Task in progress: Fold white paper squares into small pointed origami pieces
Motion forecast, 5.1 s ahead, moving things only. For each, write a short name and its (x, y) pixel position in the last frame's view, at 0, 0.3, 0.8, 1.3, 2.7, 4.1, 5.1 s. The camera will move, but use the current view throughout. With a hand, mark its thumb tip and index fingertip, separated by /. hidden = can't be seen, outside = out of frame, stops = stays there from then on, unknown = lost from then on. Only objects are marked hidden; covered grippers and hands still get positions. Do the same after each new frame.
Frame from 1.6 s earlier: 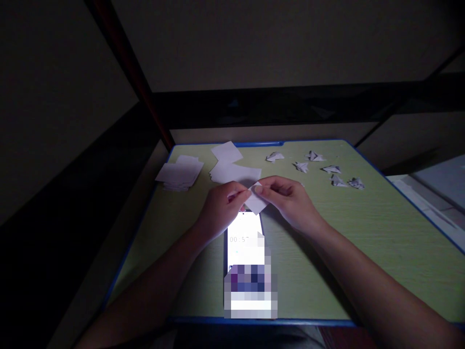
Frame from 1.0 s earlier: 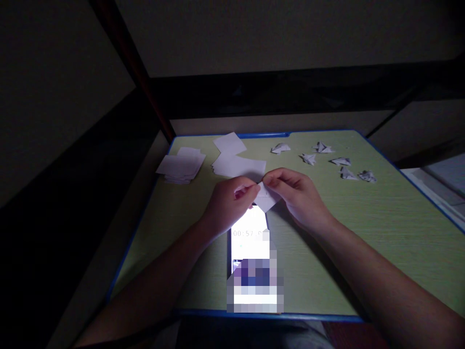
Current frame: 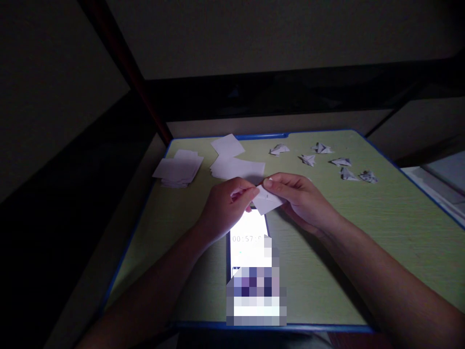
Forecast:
partly folded white paper square: (265, 199) (264, 194) (263, 193) (261, 191) (252, 186) (253, 183) (253, 182)
left hand: (257, 192)/(256, 199) (254, 188)/(254, 195) (254, 187)/(254, 196) (252, 187)/(252, 195) (244, 183)/(242, 189) stops

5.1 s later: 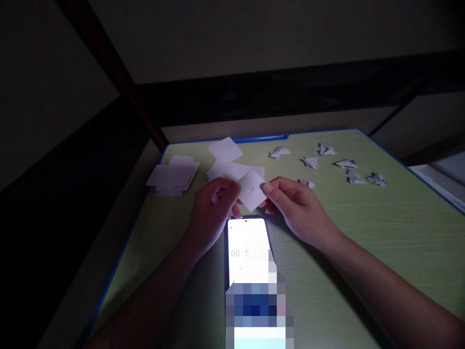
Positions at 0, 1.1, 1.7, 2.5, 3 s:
partly folded white paper square: (251, 190) (250, 196) (255, 201) (259, 198) (263, 209)
left hand: (241, 188)/(239, 195) (250, 190)/(245, 200) (255, 198)/(250, 208) (255, 195)/(252, 211) (258, 202)/(252, 220)
right hand: (262, 185)/(263, 204) (256, 195)/(262, 208) (259, 192)/(263, 205) (263, 189)/(265, 203) (261, 195)/(264, 199)

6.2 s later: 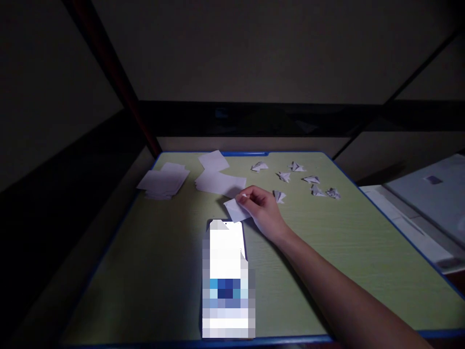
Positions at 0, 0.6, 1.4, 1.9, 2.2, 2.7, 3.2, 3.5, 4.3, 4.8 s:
partly folded white paper square: (237, 208) (235, 212) (242, 206) (226, 196) (226, 202) (222, 199) (223, 198) (223, 197) (226, 196) (228, 197)
right hand: (237, 198)/(239, 203) (234, 200)/(238, 206) (241, 197)/(241, 199) (229, 183)/(230, 191) (229, 189)/(232, 200) (226, 192)/(230, 201) (227, 190)/(231, 200) (227, 189)/(231, 200) (230, 187)/(232, 198) (232, 184)/(233, 199)

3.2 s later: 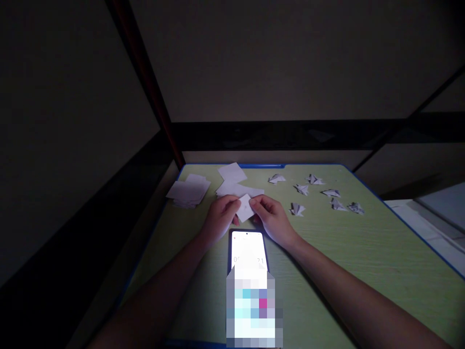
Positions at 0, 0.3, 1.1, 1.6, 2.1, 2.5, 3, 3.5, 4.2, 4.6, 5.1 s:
left hand: (243, 202)/(243, 206) (242, 202)/(240, 210) (245, 202)/(241, 207) (245, 203)/(242, 211) (245, 202)/(242, 210) (246, 203)/(243, 211) (245, 202)/(242, 208) (245, 201)/(241, 208) (247, 202)/(241, 211) (250, 207)/(246, 213) (252, 211)/(248, 219)

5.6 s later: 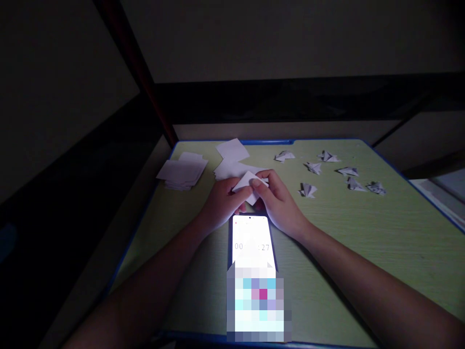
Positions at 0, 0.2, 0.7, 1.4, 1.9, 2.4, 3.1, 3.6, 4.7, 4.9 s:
left hand: (253, 190)/(249, 198) (253, 190)/(249, 199) (252, 188)/(246, 198) (248, 185)/(243, 193) (247, 183)/(243, 192) (247, 184)/(243, 193) (244, 181)/(240, 191) (247, 187)/(244, 192) stops
right hand: (252, 180)/(254, 184) (251, 182)/(253, 184) (252, 181)/(254, 185) (252, 181)/(257, 191) (252, 183)/(256, 193) (251, 184)/(254, 195) (244, 193)/(249, 194) (247, 189)/(251, 193) (249, 186)/(252, 191) (250, 186)/(252, 191)

